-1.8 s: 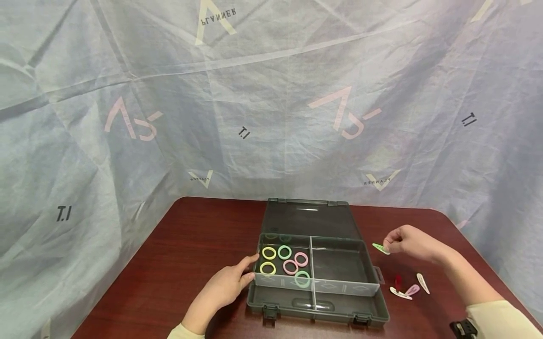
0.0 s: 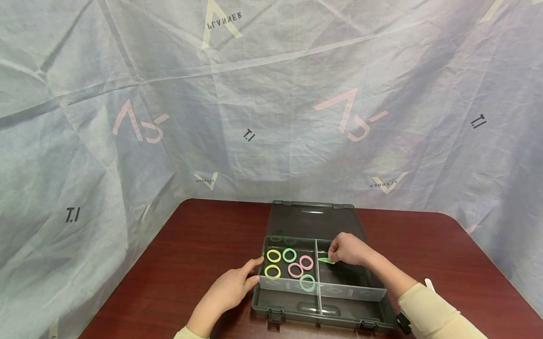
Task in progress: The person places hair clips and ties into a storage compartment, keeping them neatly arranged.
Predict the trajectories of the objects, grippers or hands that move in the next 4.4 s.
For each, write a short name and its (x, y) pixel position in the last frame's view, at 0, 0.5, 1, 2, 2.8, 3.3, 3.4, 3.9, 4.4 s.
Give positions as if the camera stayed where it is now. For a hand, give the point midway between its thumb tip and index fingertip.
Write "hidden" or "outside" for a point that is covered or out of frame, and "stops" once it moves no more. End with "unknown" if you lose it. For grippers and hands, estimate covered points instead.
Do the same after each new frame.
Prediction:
red hair clip: (407, 288) (407, 288) (407, 288) (407, 288) (406, 286) (404, 285) (403, 283) (395, 269) (377, 252)
right hand: (334, 261) (332, 262) (333, 259) (404, 280) (410, 288) (412, 285) (413, 283) (406, 271) (385, 255)

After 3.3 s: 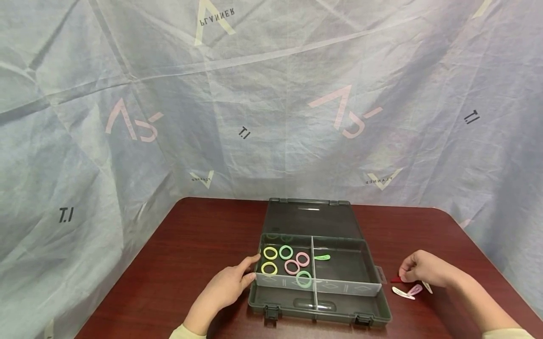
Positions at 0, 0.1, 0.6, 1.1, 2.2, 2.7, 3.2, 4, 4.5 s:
red hair clip: (398, 280) (397, 278) (389, 265) (372, 248) (329, 255) (321, 262) stops
right hand: (406, 280) (407, 278) (400, 266) (379, 251) (336, 257) (330, 263) (329, 265) (330, 260) (358, 249)

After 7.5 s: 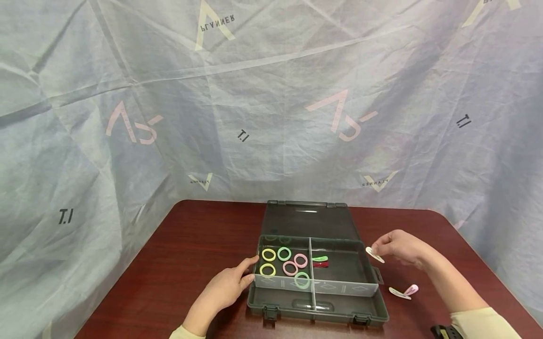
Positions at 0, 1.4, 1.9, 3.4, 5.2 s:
white hair clip: (375, 254) (324, 270) stops
right hand: (375, 254) (325, 270) (322, 272) (387, 267) (422, 288)

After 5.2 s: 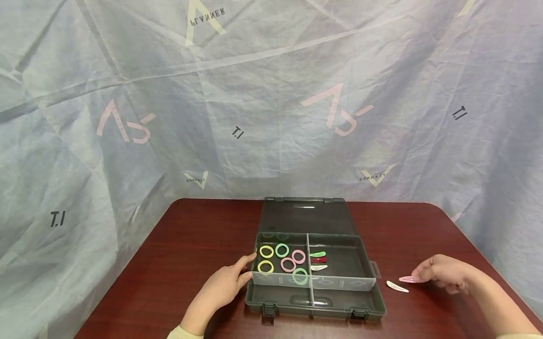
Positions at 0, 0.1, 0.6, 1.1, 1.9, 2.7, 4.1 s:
pink hair clip: (408, 279) (407, 274) (381, 255) (346, 254) (320, 274) stops
right hand: (419, 282) (419, 277) (391, 258) (357, 254) (330, 272) (332, 276) (386, 262)

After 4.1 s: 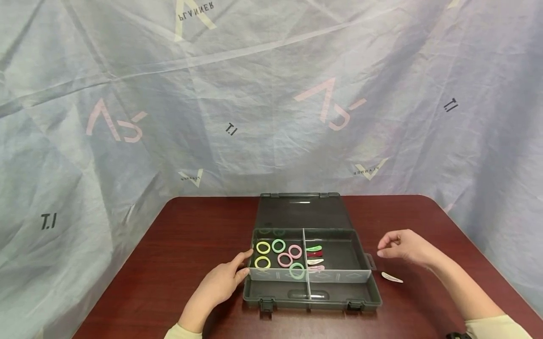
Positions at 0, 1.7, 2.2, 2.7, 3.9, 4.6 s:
white hair clip: (392, 278) (391, 268) (370, 248) (344, 243) (333, 249) (334, 250)
right hand: (381, 254) (391, 268) (370, 248) (346, 243) (334, 250) (335, 250)

